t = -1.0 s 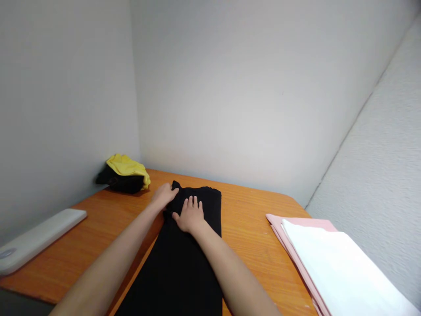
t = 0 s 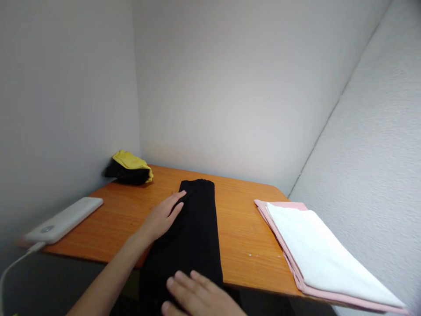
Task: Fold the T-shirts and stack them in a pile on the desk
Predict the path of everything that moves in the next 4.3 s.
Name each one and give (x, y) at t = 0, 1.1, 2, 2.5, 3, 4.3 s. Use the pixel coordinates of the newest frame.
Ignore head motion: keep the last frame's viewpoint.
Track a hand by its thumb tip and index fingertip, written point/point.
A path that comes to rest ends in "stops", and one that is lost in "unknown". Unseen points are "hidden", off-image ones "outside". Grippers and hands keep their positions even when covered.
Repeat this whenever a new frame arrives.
plain black T-shirt: (189, 239) (198, 248) (207, 248) (252, 234) (317, 239) hidden
left hand: (181, 205)/(186, 193) (167, 217)/(173, 217) (196, 231)/(182, 223) (247, 212)/(241, 200) (323, 254)/(311, 232) (154, 230)/(144, 216)
right hand: outside/(154, 315) (240, 250)/(231, 241) (241, 260)/(239, 251) (293, 233)/(275, 206) (354, 257)/(344, 237) (253, 203)/(254, 198)

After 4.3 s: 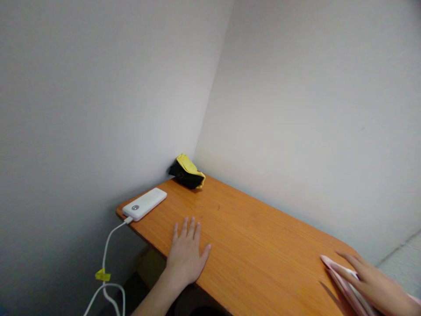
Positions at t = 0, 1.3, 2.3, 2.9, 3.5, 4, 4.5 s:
yellow T-shirt: (189, 166) (248, 254) outside outside outside outside outside
left hand: (211, 243)/(199, 223) (207, 241)/(198, 222) (277, 267)/(270, 276) outside unknown
right hand: (331, 262)/(329, 254) outside/(259, 302) (278, 251)/(277, 243) outside unknown

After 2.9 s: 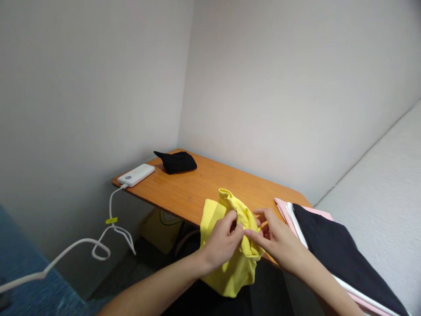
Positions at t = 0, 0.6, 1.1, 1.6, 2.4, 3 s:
yellow T-shirt: (230, 250) (263, 223) (272, 209) (278, 199) (224, 214) (224, 214)
black T-shirt with heart logo: (178, 162) (178, 162) (178, 162) (178, 162) (163, 159) (170, 161)
left hand: (247, 224)/(247, 226) (233, 177)/(232, 161) unknown
right hand: (247, 229)/(251, 220) (390, 200)/(363, 189) unknown

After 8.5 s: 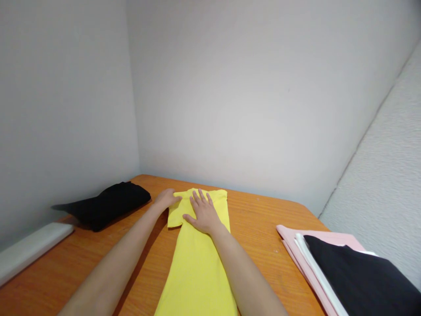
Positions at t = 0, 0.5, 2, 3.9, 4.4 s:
yellow T-shirt: (197, 259) (201, 255) (210, 265) outside (204, 274)
left hand: (180, 197)/(176, 196) (190, 185)/(189, 189) (212, 212)/(204, 198) unknown
right hand: (184, 215)/(192, 197) (177, 212)/(192, 200) (220, 195)/(223, 190) outside (225, 308)/(246, 309)

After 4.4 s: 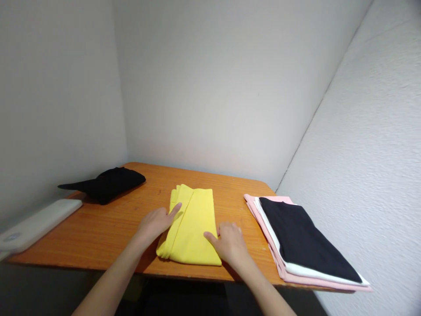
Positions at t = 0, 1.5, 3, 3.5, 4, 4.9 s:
yellow T-shirt: (193, 226) (198, 233) (302, 217) (301, 230) stops
black T-shirt with heart logo: (111, 184) (111, 184) (111, 184) (107, 186) (146, 187) (200, 250)
left hand: (178, 208)/(167, 223) (196, 223)/(197, 218) (277, 193)/(264, 184) (145, 195)/(144, 181) (137, 197)/(138, 197) (193, 265)/(200, 247)
right hand: (207, 234)/(219, 236) (206, 217)/(208, 207) (326, 219)/(329, 204) unknown

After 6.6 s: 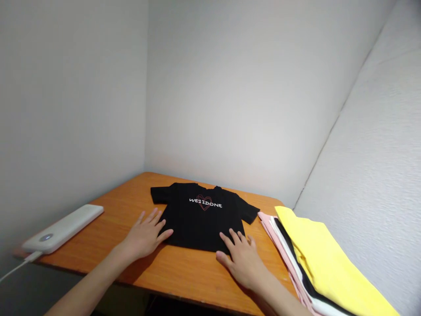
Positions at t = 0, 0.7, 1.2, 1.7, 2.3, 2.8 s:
black T-shirt with heart logo: (203, 217) (203, 217) (203, 217) (203, 217) (197, 237) (172, 244)
left hand: (172, 231)/(167, 223) (189, 203)/(187, 195) (189, 204)/(188, 196) (195, 205)/(197, 196) (244, 286)/(242, 280) (232, 258)/(232, 268)
right hand: (218, 248)/(221, 235) (212, 209)/(215, 202) (211, 207)/(217, 201) (221, 202)/(226, 197) (246, 217)/(249, 216) (246, 193)/(247, 196)

